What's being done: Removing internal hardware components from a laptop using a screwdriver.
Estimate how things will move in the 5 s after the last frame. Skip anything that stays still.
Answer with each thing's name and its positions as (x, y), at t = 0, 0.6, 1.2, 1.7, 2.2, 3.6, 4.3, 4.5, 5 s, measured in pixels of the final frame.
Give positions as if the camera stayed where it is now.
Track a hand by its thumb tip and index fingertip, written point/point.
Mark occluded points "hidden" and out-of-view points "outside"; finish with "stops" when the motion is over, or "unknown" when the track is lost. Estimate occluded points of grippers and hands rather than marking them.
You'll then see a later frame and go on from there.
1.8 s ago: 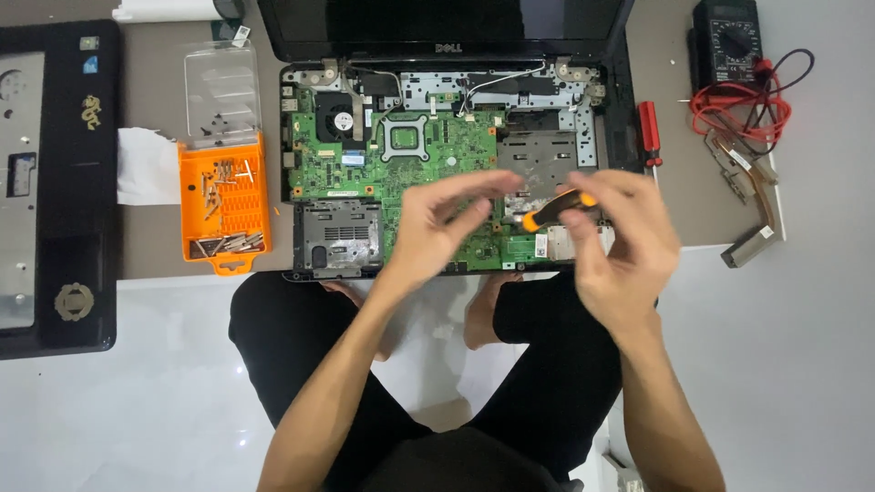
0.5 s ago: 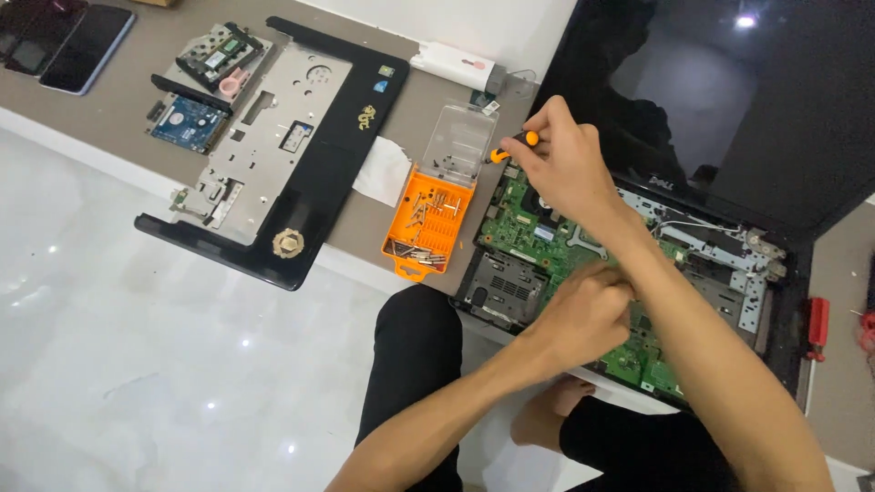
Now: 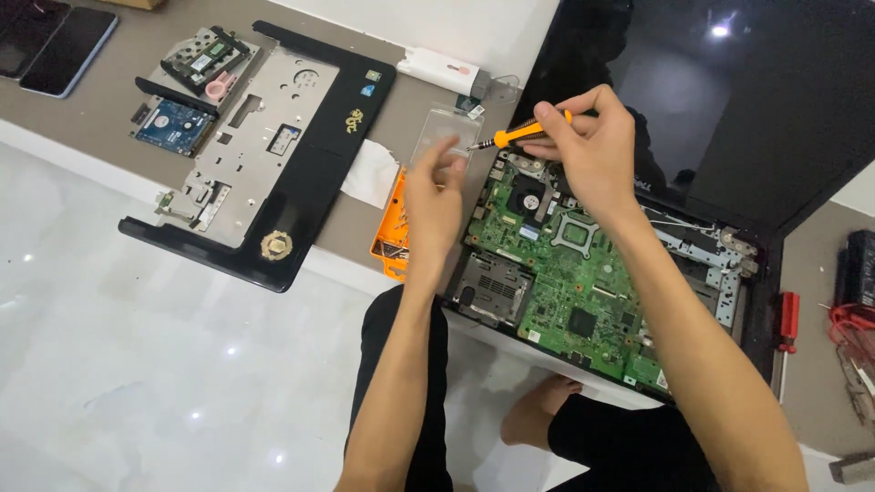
orange and black screwdriver: (521, 134) (645, 173) (854, 371) (779, 432) (781, 430) (804, 449) (784, 433) (768, 423) (768, 419)
left hand: (460, 161)/(461, 137) (449, 163)/(443, 169) (460, 149)/(455, 153) (665, 320)/(656, 313) (673, 392)/(670, 365) (683, 394)/(679, 368) (704, 407)/(708, 374) (701, 407)/(709, 372) (705, 404)/(714, 370)
right hand: (541, 107)/(559, 118) (679, 156)/(694, 160) outside (742, 428)/(756, 391) (749, 421)/(759, 384) (759, 436)/(788, 398) (759, 427)/(768, 392) (752, 427)/(764, 394) (752, 424)/(761, 390)

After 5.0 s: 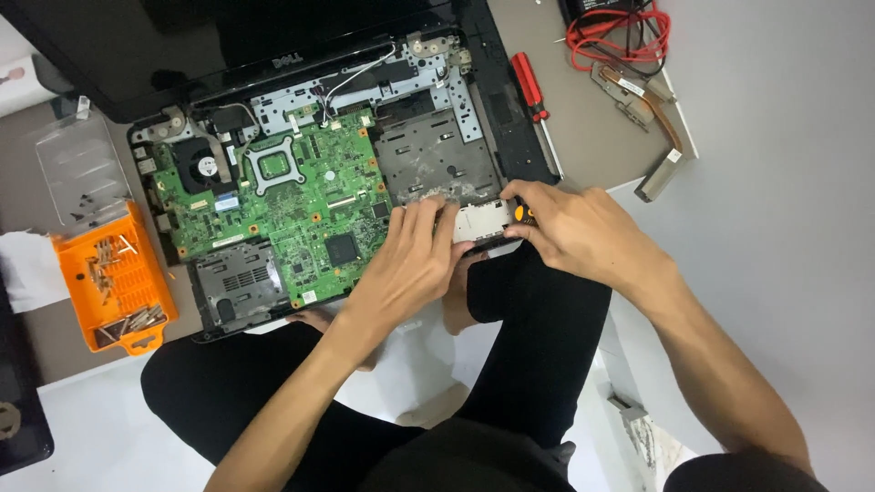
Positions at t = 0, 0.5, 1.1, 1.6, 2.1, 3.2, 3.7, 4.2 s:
orange and black screwdriver: (524, 215) (530, 214) (516, 216) (514, 215) (538, 214) (574, 171) (537, 178) (528, 182)
right hand: (511, 231)/(507, 191) (503, 241)/(503, 194) (505, 232)/(497, 195) (501, 230)/(499, 195) (512, 235)/(512, 195) (595, 156)/(588, 144) (551, 171)/(548, 156) (540, 179)/(542, 162)

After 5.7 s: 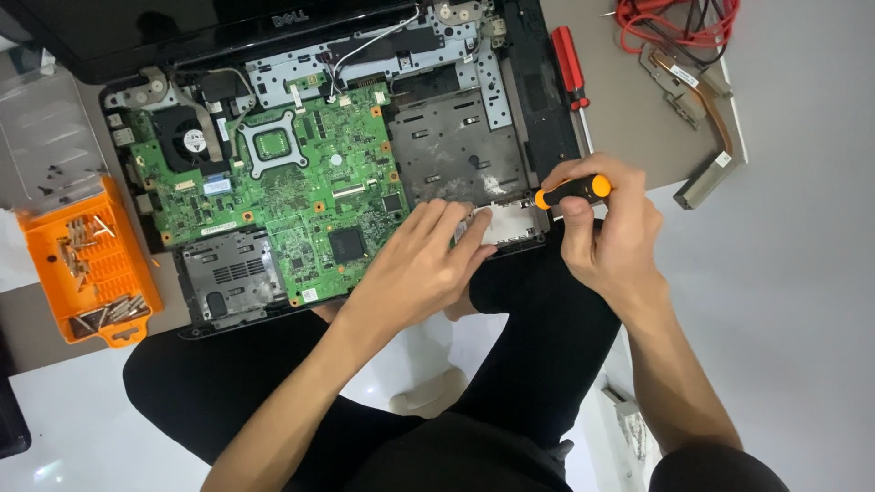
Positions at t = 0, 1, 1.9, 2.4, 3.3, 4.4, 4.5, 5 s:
orange and black screwdriver: (562, 194) (554, 194) (562, 208) (567, 208) (570, 197) (571, 178) (572, 179) (581, 198)
left hand: (487, 245)/(487, 217) (491, 247)/(486, 219) (560, 209)/(564, 187) (557, 223)/(585, 148) (574, 219)/(594, 152) (563, 192)/(575, 160) (566, 192)/(578, 160) (576, 211)/(603, 160)
right hand: (571, 194)/(575, 169) (564, 196)/(549, 175) (571, 216)/(572, 202) (627, 222)/(583, 191) (572, 194)/(587, 171) (565, 168)/(596, 155) (565, 170)/(601, 158) (582, 196)/(583, 179)

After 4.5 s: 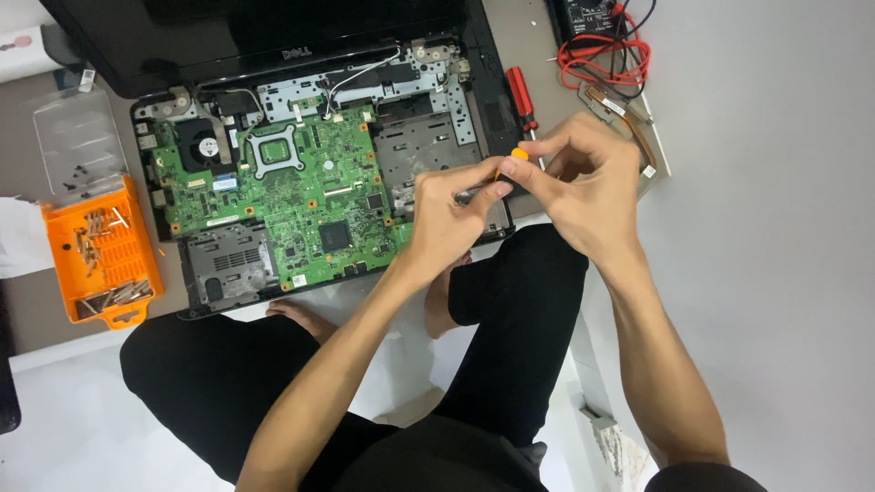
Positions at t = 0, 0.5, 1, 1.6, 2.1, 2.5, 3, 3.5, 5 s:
left hand: (508, 180)/(514, 152) (513, 190)/(529, 148) (522, 208)/(518, 166) (515, 186)/(506, 167) (503, 196)/(511, 155) (495, 182)/(512, 157) (498, 186)/(512, 158) (499, 183)/(513, 151) (503, 189)/(510, 153)
right hand: (503, 159)/(529, 149) (513, 174)/(512, 159) (506, 181)/(514, 161) (499, 174)/(506, 154) (513, 163)/(504, 152) (518, 159)/(501, 149) (526, 150)/(500, 148) (523, 154)/(505, 140) (499, 173)/(503, 145)

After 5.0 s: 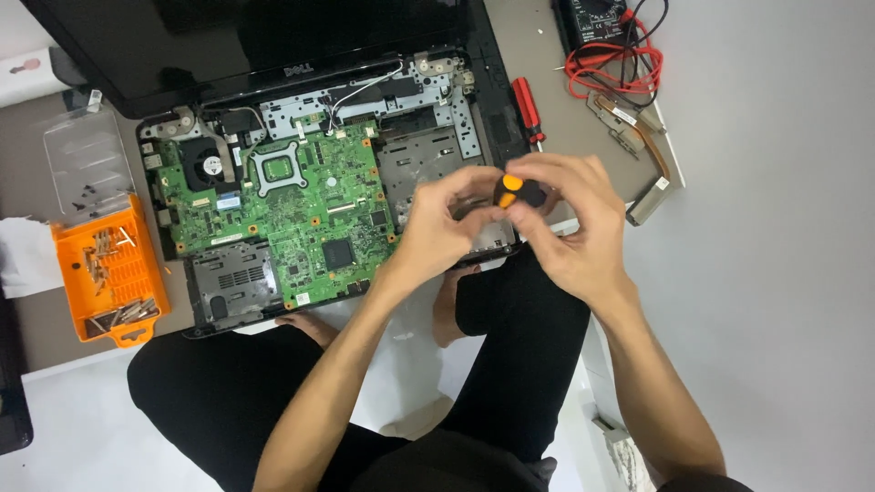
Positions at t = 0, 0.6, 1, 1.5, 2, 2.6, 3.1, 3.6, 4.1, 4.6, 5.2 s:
left hand: (510, 211)/(517, 175) (505, 209)/(512, 185) (503, 204)/(521, 176) (509, 206)/(521, 175) (499, 203)/(521, 177) (507, 211)/(507, 182) (486, 197)/(500, 174) (486, 200)/(505, 180) (490, 205)/(508, 180) (488, 207)/(504, 180) (496, 209)/(501, 187)
right hand: (505, 200)/(509, 171) (499, 199)/(513, 171) (516, 189)/(504, 163) (507, 193)/(507, 159) (513, 193)/(512, 163) (495, 201)/(508, 163) (508, 195)/(518, 151) (507, 193)/(516, 150) (503, 194)/(512, 156) (486, 200)/(496, 165) (501, 199)/(513, 161)

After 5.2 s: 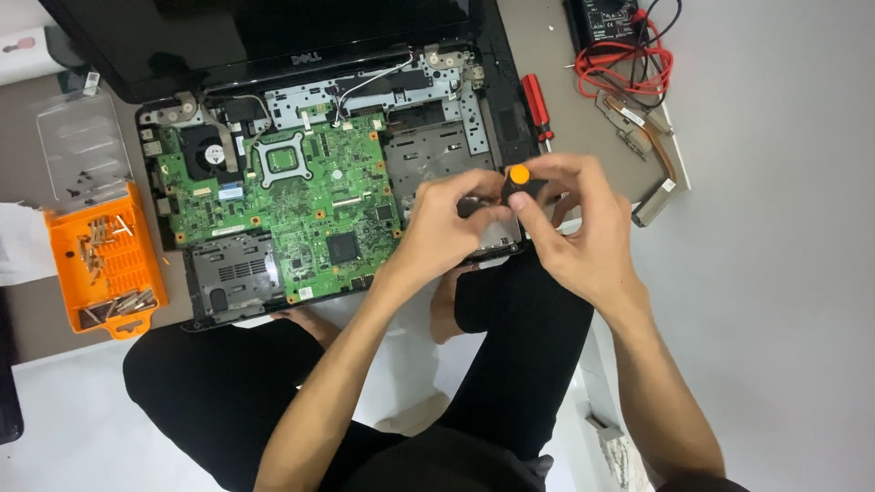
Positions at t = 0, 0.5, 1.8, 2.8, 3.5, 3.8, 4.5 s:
left hand: (508, 207)/(515, 185) (513, 204)/(530, 178) (518, 215)/(523, 175) (522, 214)/(518, 186) (515, 199)/(533, 179) (522, 209)/(517, 181) (514, 214)/(512, 182)
right hand: (516, 196)/(531, 158) (539, 182)/(524, 164) (515, 188)/(517, 168) (508, 198)/(518, 170) (532, 179)/(515, 149) (509, 196)/(516, 165) (498, 205)/(513, 164)

